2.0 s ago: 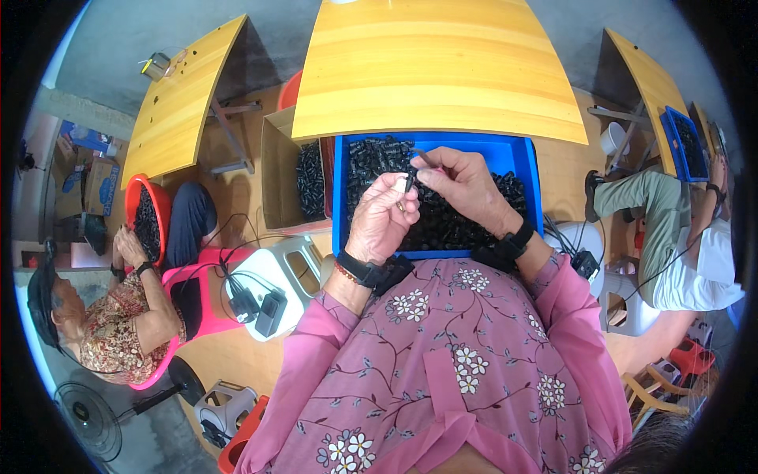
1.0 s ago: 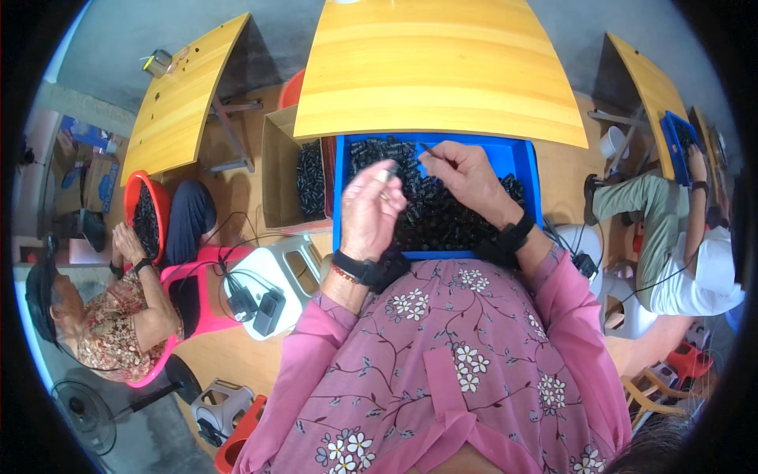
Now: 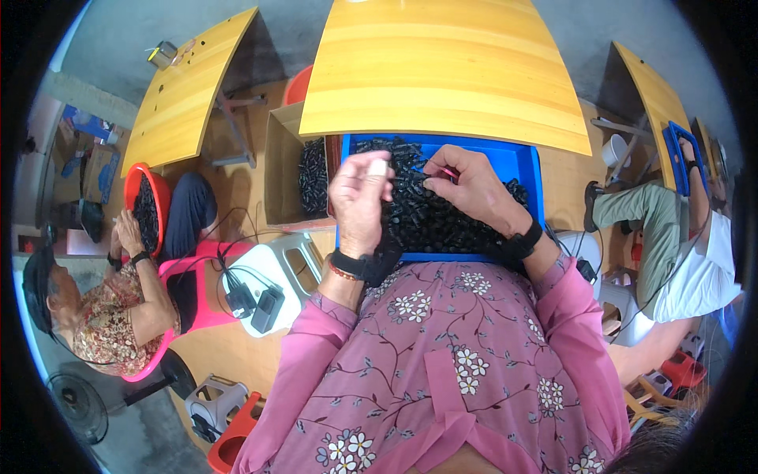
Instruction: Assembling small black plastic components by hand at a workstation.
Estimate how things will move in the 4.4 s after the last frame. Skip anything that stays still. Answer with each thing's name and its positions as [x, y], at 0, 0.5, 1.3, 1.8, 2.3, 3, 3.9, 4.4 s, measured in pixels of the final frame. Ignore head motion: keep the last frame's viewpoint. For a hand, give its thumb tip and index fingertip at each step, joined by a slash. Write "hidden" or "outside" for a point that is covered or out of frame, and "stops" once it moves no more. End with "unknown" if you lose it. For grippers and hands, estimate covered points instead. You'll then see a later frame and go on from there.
small knife with pink handle: [447, 172] [448, 181] [422, 189] [424, 180] [417, 188] [434, 177] [421, 191] [425, 179]
left hand: [376, 163]/[382, 158] [414, 185]/[419, 183] [408, 189]/[411, 178] stops

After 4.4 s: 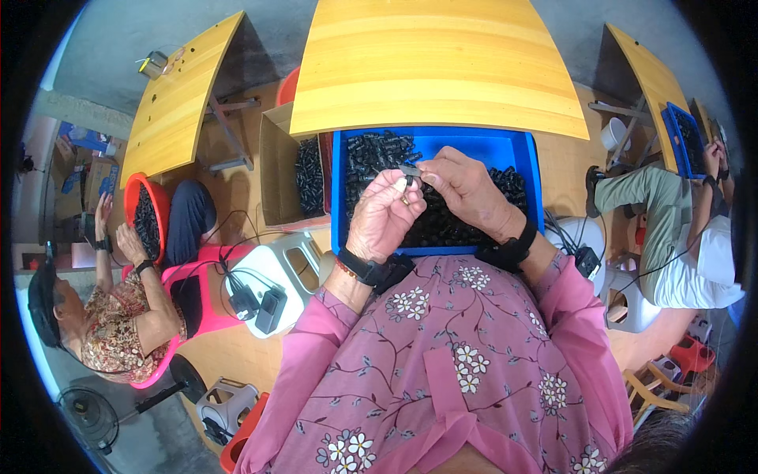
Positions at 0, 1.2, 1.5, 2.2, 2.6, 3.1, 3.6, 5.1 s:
small knife with pink handle: [416, 172] [410, 177] [414, 170] [415, 173] [418, 168] [427, 156] [432, 152] [440, 152]
small black plastic part: [410, 178] [406, 173] [407, 177] [406, 177] [412, 180] [409, 178] [338, 155] hidden
left hand: [399, 182]/[403, 174] [396, 179]/[399, 173] [397, 178]/[399, 177] [396, 178]/[401, 176] [402, 178]/[408, 176] [401, 179]/[403, 179] [332, 162]/[337, 158] [383, 166]/[383, 158]
right hand: [429, 178]/[424, 171] [424, 182]/[419, 175] [427, 175]/[421, 171] [428, 176]/[424, 170] [419, 175]/[418, 169] [423, 167]/[424, 172] [434, 160]/[435, 156] [435, 157]/[438, 151]

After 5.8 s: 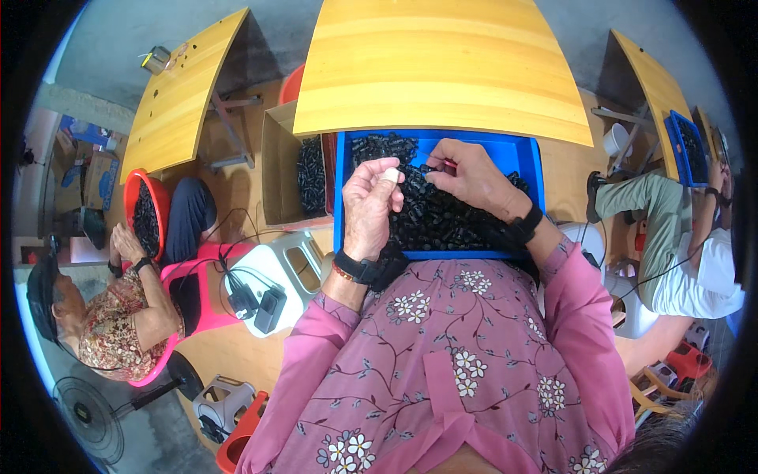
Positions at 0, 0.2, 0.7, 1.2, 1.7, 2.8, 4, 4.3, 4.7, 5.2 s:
small knife with pink handle: [448, 165] [441, 172] [436, 176] [431, 162] [434, 160] [419, 172] [411, 185] [413, 179] [410, 185] [410, 186]
small black plastic part: [426, 171] [422, 179] [417, 176] [419, 185] [420, 183] [410, 178] stops
left hand: [393, 171]/[395, 164] [406, 177]/[409, 174] [402, 180]/[407, 179] [410, 185]/[414, 186] [412, 184]/[419, 185] [402, 181]/[410, 177] [400, 180]/[401, 177] stops
right hand: [432, 177]/[436, 164] [428, 185]/[427, 172] [421, 182]/[421, 170] [426, 177]/[423, 173] [426, 174]/[423, 170] [430, 178]/[424, 171] [426, 191]/[419, 179] [426, 185]/[420, 172] [427, 189]/[418, 177] [426, 191]/[420, 180]

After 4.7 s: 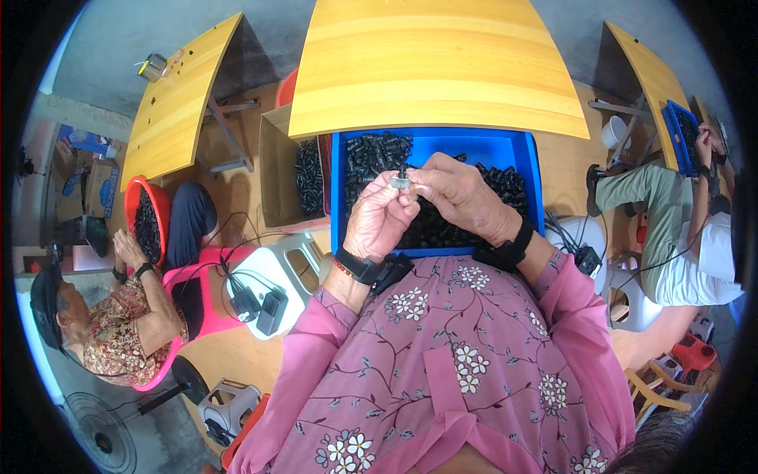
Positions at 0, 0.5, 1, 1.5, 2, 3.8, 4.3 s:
small knife with pink handle: [405, 184] [405, 184] [412, 175] [420, 173] [438, 141] [429, 162] [434, 162]
small black plastic part: [403, 174] [401, 175] [402, 181] [406, 178] [353, 161] hidden hidden
left hand: [391, 181]/[398, 176] [395, 178]/[397, 177] [392, 178]/[398, 178] [394, 178]/[402, 177] [341, 166]/[346, 162] [402, 180]/[405, 182] [407, 181]/[415, 180]
right hand: [422, 187]/[413, 175] [421, 190]/[414, 178] [426, 179]/[420, 170] [415, 179]/[414, 176] [435, 152]/[439, 151] [421, 175]/[416, 170] [426, 175]/[419, 169]

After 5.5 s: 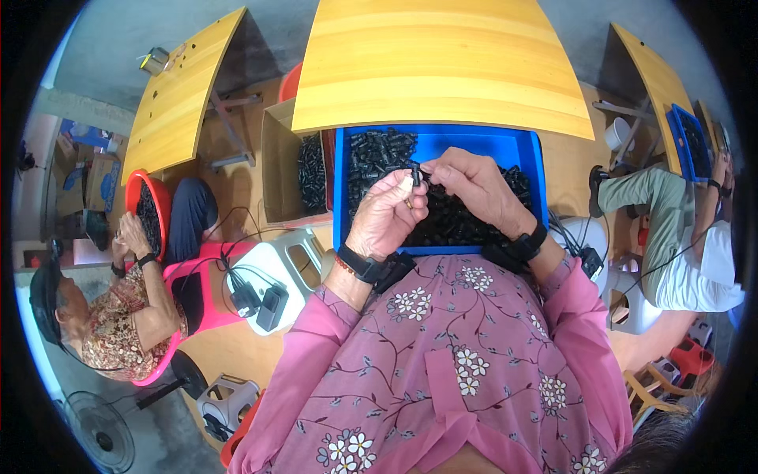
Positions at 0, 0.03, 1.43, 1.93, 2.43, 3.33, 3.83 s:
small knife with pink handle: [424, 172] [424, 172] [421, 174] [421, 172] [425, 171] [440, 148] [420, 167]
small black plastic part: [416, 174] [416, 176] [413, 178] [413, 177] [414, 175] [346, 152] hidden
left hand: [408, 179]/[416, 178] [407, 178]/[415, 177] [406, 179]/[414, 172] [403, 177]/[413, 174] [403, 178]/[415, 174] [335, 156]/[342, 155] [291, 162]/[279, 160]
right hand: [434, 176]/[428, 173] [434, 177]/[428, 173] [433, 180]/[427, 166] [434, 177]/[427, 168] [421, 181]/[418, 170] [432, 157]/[431, 153] [414, 175]/[418, 167]

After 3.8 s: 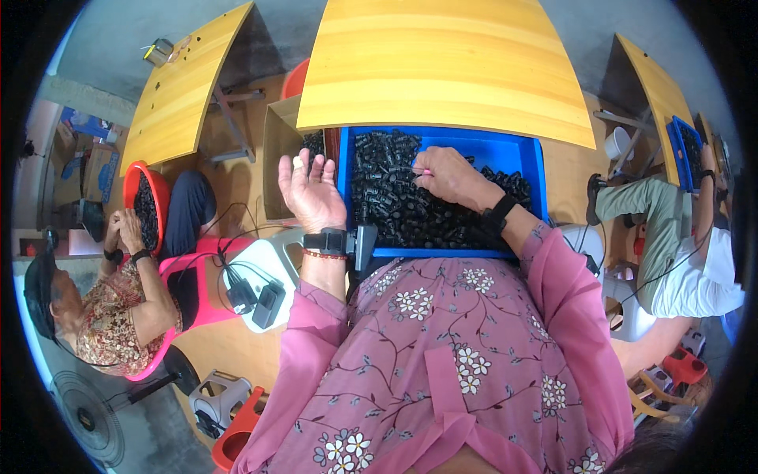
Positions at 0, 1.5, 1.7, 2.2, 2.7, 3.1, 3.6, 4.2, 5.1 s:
small knife with pink handle: [424, 172] [447, 176] [439, 178] [437, 158] [416, 184] [415, 180] [411, 183] [415, 179] [422, 175]
small black plastic part: hidden [423, 185] [422, 185] [420, 182] [414, 174] [412, 171] [408, 172] [410, 172] [411, 181]
left hand: [297, 161]/[283, 159] [413, 184]/[415, 183] [412, 183]/[413, 183] [412, 183]/[417, 179] [406, 180]/[407, 167] [405, 182]/[402, 168] [401, 180]/[401, 167] stops
right hand: [418, 179]/[422, 171] [428, 187]/[428, 179] [427, 187]/[425, 178] [437, 173]/[428, 166] [429, 190]/[424, 177] [429, 187]/[421, 173] [428, 190]/[420, 177] [429, 188]/[422, 173] [436, 184]/[429, 169]

